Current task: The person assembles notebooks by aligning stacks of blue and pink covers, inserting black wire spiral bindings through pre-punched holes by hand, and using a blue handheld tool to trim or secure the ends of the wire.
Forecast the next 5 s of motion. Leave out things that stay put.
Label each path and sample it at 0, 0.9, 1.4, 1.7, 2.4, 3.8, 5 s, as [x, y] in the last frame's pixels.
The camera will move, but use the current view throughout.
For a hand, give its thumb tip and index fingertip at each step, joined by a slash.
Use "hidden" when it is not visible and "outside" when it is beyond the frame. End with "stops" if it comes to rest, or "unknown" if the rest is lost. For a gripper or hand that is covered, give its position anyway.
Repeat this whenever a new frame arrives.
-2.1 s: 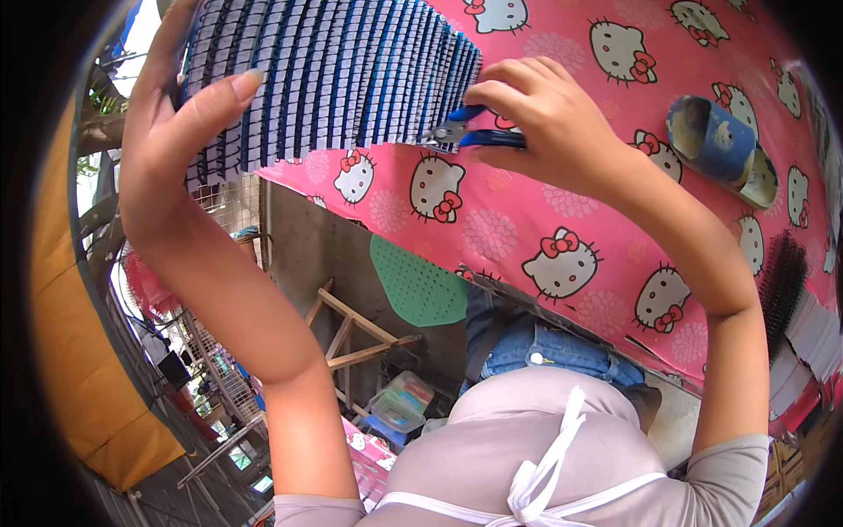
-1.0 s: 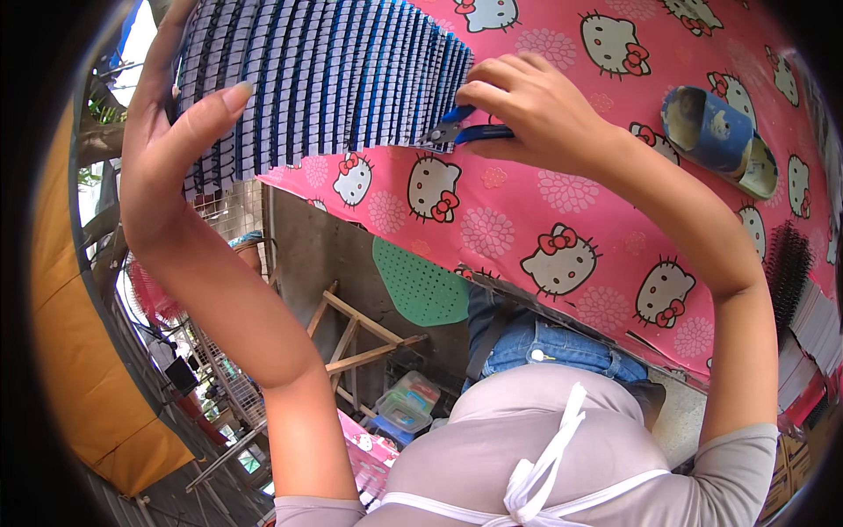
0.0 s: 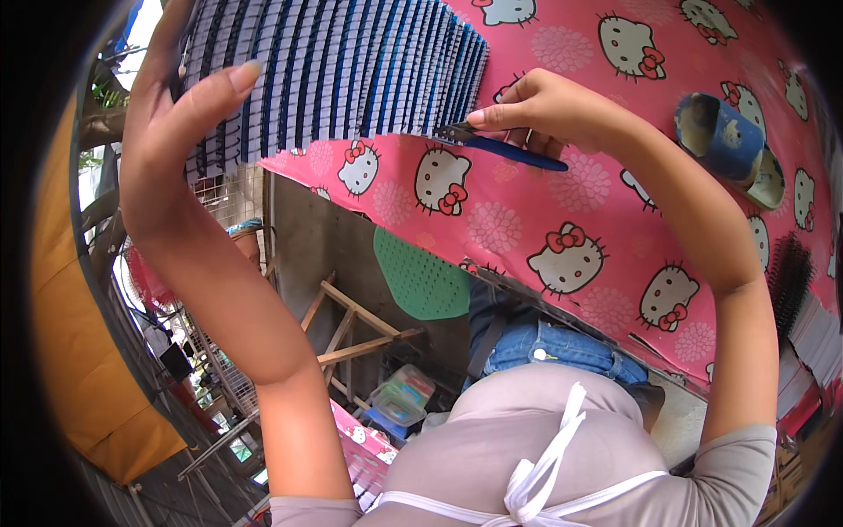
stack of blue spiral notebooks: [332, 70] [332, 70] [332, 70] [332, 70] [332, 70] [332, 70] [369, 37]
blue-handled wire cutters: [485, 140] [499, 135] [477, 145] [481, 143] [468, 159] [459, 174] [570, 284]
left hand: [260, 123]/outside [229, 75]/outside [230, 63]/outside unknown
right hand: [469, 125]/[504, 136] [503, 140]/[494, 100] [485, 143]/[511, 123] [496, 139]/[498, 102] [503, 142]/[496, 105] [517, 147]/[517, 108] [475, 87]/[488, 84]

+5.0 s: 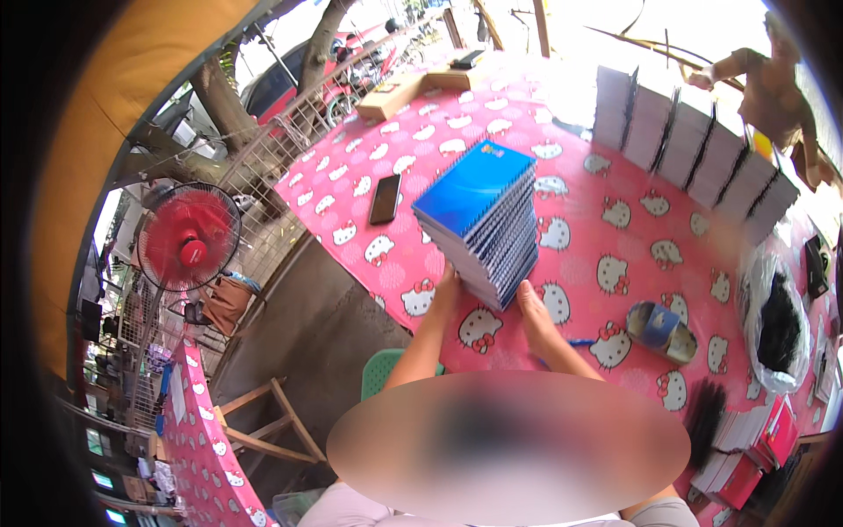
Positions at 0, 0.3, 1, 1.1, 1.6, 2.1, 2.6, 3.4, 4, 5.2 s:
stack of blue spiral notebooks: [483, 221] [493, 221] [487, 227] [485, 226] [491, 234] [501, 232] stops
blue-handled wire cutters: [580, 343] [580, 343] [580, 343] [580, 343] [580, 343] [587, 320] [575, 256] [549, 294] [535, 294] [552, 314]
left hand: [448, 254]/[462, 248] [472, 286]/[484, 281] [432, 251]/[447, 243] [433, 261]/[449, 256] [465, 313]/[470, 304] [387, 205]/[414, 192] [408, 212]/[450, 200] [496, 267]/[478, 253] [492, 259]/[480, 257] [489, 258]/[469, 245]
right hand: [524, 280]/[521, 282] [541, 251]/[528, 274] [546, 277]/[529, 287] [547, 268]/[532, 283] [548, 237]/[553, 238] [565, 328]/[579, 298] [520, 236]/[561, 212] [527, 281]/[549, 235] [525, 280]/[573, 262] [532, 288]/[575, 257]

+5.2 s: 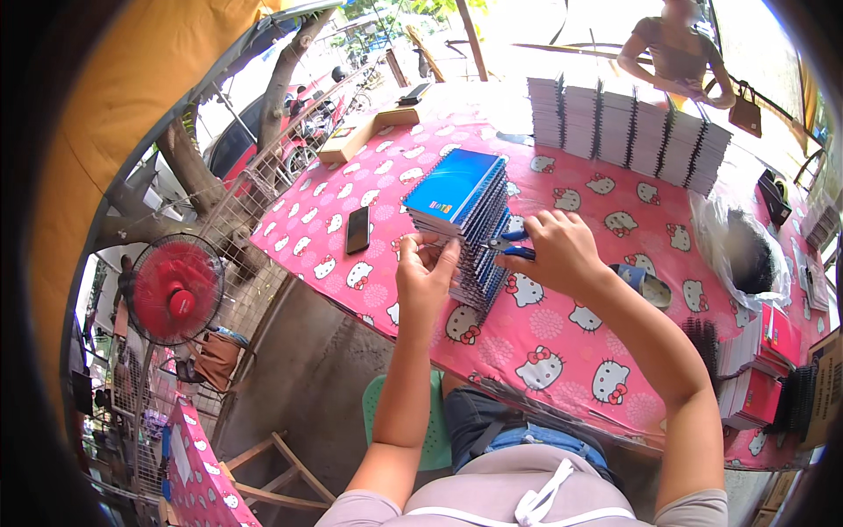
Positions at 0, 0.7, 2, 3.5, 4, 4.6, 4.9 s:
blue-handled wire cutters: [511, 245] [506, 261] [517, 266] [504, 281] [504, 287] [520, 285] [564, 348]
bunch of black spiral wire offcuts: [429, 256] [432, 263] [440, 274] [448, 287] [449, 292] [442, 296] [418, 359]
left hand: [457, 243]/[439, 238] [458, 252]/[441, 248] [467, 267]/[452, 260] [473, 284]/[456, 276] [474, 287]/[455, 278] [464, 290]/[448, 283] [431, 348]/[424, 346]
right hand: [499, 260]/[531, 228] [496, 275]/[531, 260] [502, 275]/[538, 261] [497, 292]/[527, 281] [498, 305]/[522, 287] [514, 297]/[542, 290] [547, 357]/[572, 353]

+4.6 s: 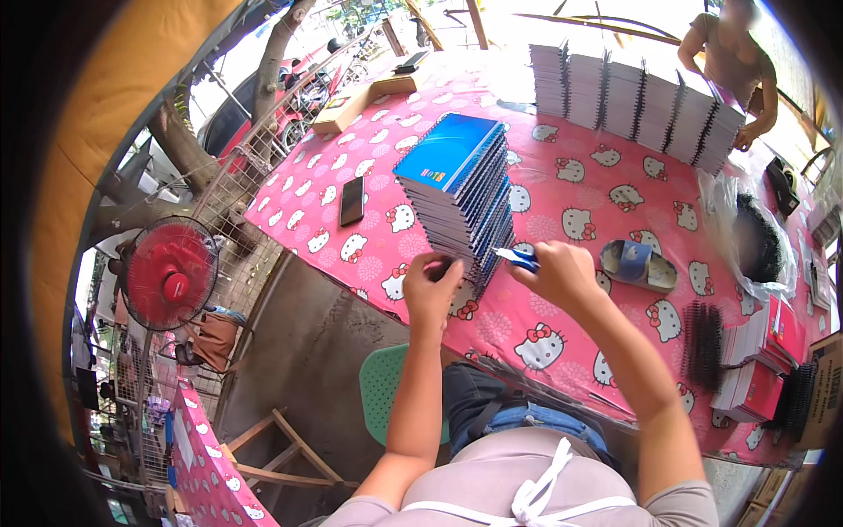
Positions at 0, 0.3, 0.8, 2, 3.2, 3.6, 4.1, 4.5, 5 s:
blue-handled wire cutters: [519, 258] [564, 321] [536, 251] [519, 258] [527, 260] [524, 264] [515, 272] [520, 274] [523, 273]
bunch of black spiral wire offcuts: [436, 270] [412, 336] [437, 278] [443, 277] [451, 280] [451, 282] [452, 285] stops
left hand: [459, 263]/[443, 256] [425, 325]/[418, 322] [459, 276]/[443, 263] [470, 272]/[448, 262] [476, 277]/[456, 266] [475, 279]/[454, 267] [476, 284]/[454, 273] stops
right hand: [512, 272]/[542, 265] [546, 337]/[572, 332] [503, 275]/[531, 243] [494, 290]/[519, 275] [498, 275]/[524, 260] [498, 280]/[523, 267] [499, 298]/[523, 285] [505, 296]/[527, 283] [505, 286]/[528, 272]

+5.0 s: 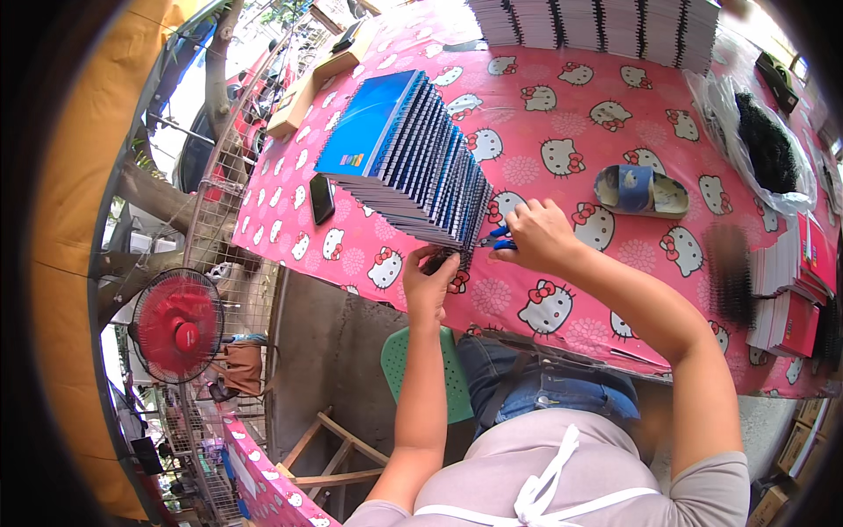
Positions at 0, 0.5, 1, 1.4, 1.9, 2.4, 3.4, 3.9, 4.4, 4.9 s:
blue-handled wire cutters: [499, 238] [499, 238] [496, 242] [498, 242] [496, 242] [491, 244] [601, 271] [627, 280] stops
bunch of black spiral wire offcuts: [433, 263] [440, 263] [446, 264] [446, 267] [456, 268] [462, 268] [512, 289] [504, 290] [596, 240] [770, 134]
left hand: [459, 254]/[437, 249] [461, 254]/[441, 251] [468, 255]/[452, 252] [470, 260]/[452, 256] [471, 258]/[445, 255] [472, 263]/[462, 257] [524, 285]/[507, 262] [447, 263]/[437, 224] [279, 181]/[273, 154] [257, 153]/[255, 127]
right hand: [495, 247]/[518, 225] [494, 242]/[516, 219] [491, 247]/[512, 224] [496, 246]/[516, 222] [495, 238]/[514, 220] [491, 243]/[507, 224] [593, 305]/[613, 240] [502, 310]/[496, 277] [587, 212]/[574, 209] [764, 115]/[782, 135]

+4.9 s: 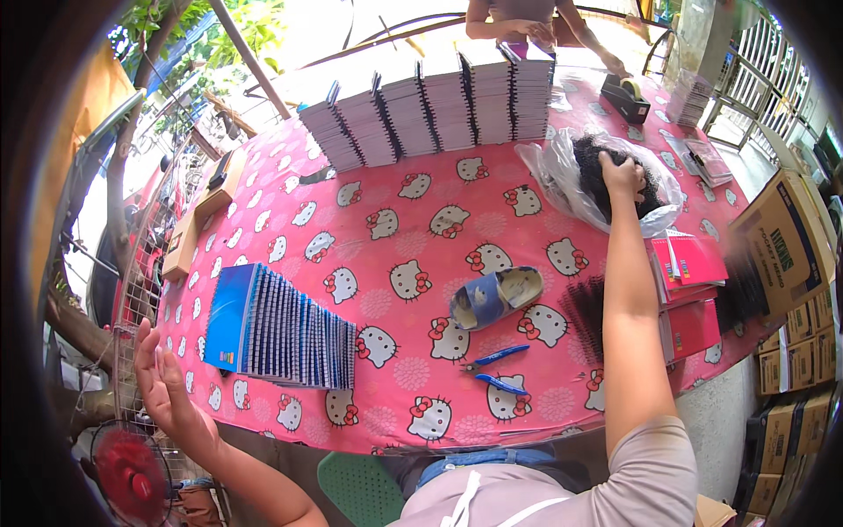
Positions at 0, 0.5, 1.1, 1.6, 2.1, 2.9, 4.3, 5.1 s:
blue-handled wire cutters: [491, 369] [493, 373] [293, 364] [309, 374] [315, 368] [310, 362] [317, 367] [320, 365]
left hand: [161, 354]/[154, 329] [259, 285]/[252, 242] [280, 302]/[280, 263] [273, 319]/[278, 263] [279, 323]/[282, 259] [271, 325]/[276, 261] [269, 326]/[277, 280] [266, 328]/[275, 282]
right hand: [609, 150]/[634, 157] [503, 398]/[503, 354] [306, 377]/[284, 335] [320, 386]/[303, 350] [300, 353]/[320, 370] [324, 375]/[311, 337] [323, 372]/[330, 361] [333, 375]/[321, 346]

